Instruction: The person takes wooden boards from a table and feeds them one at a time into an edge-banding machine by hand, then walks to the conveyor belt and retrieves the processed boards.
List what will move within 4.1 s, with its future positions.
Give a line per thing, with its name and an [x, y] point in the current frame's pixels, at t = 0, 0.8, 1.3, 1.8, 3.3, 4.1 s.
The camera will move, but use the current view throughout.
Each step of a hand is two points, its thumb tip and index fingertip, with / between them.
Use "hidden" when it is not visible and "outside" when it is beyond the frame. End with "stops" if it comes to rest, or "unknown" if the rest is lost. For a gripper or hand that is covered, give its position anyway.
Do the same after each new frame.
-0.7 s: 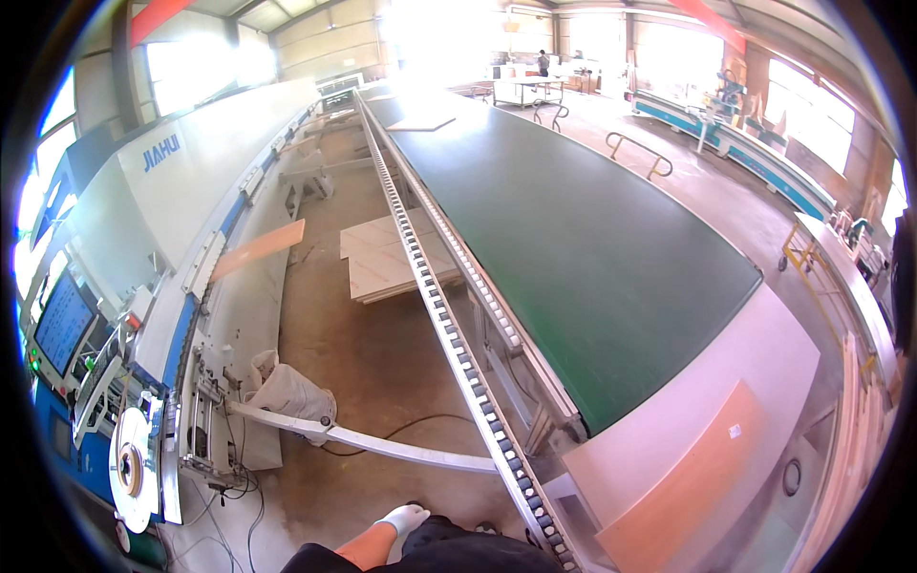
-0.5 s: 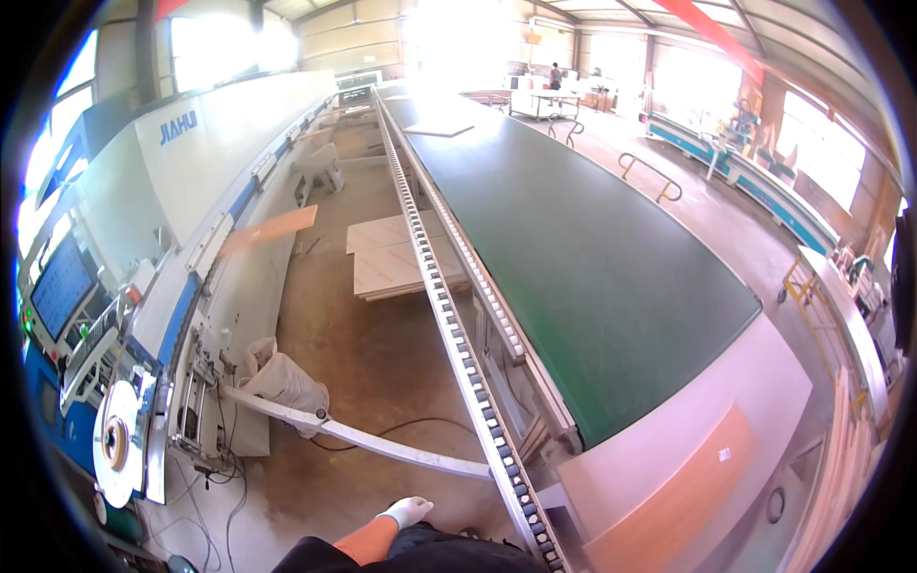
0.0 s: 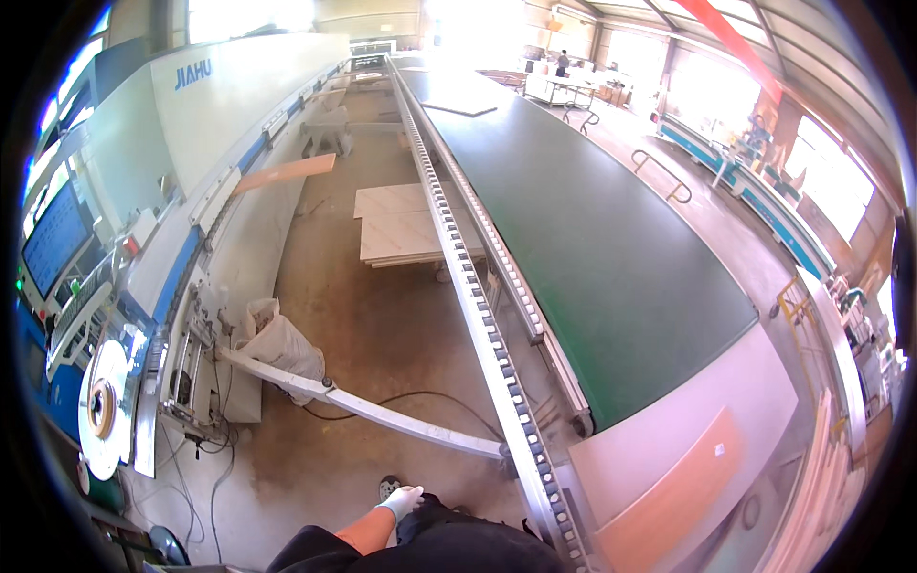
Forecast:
orange-brown wooden board with white label: [678, 499] [653, 478] [601, 491] [585, 479] [305, 414] [246, 452]
left hand: [421, 485]/[423, 489] [565, 491]/[567, 495] [534, 504]/[537, 489] [513, 519]/[522, 497] [236, 446]/[249, 437] [185, 460]/[202, 464]
right hand: [633, 572]/outside [619, 545]/[606, 542] [611, 543]/[602, 523] [621, 505]/[604, 488] [361, 380]/[386, 386] [334, 398]/[354, 403]

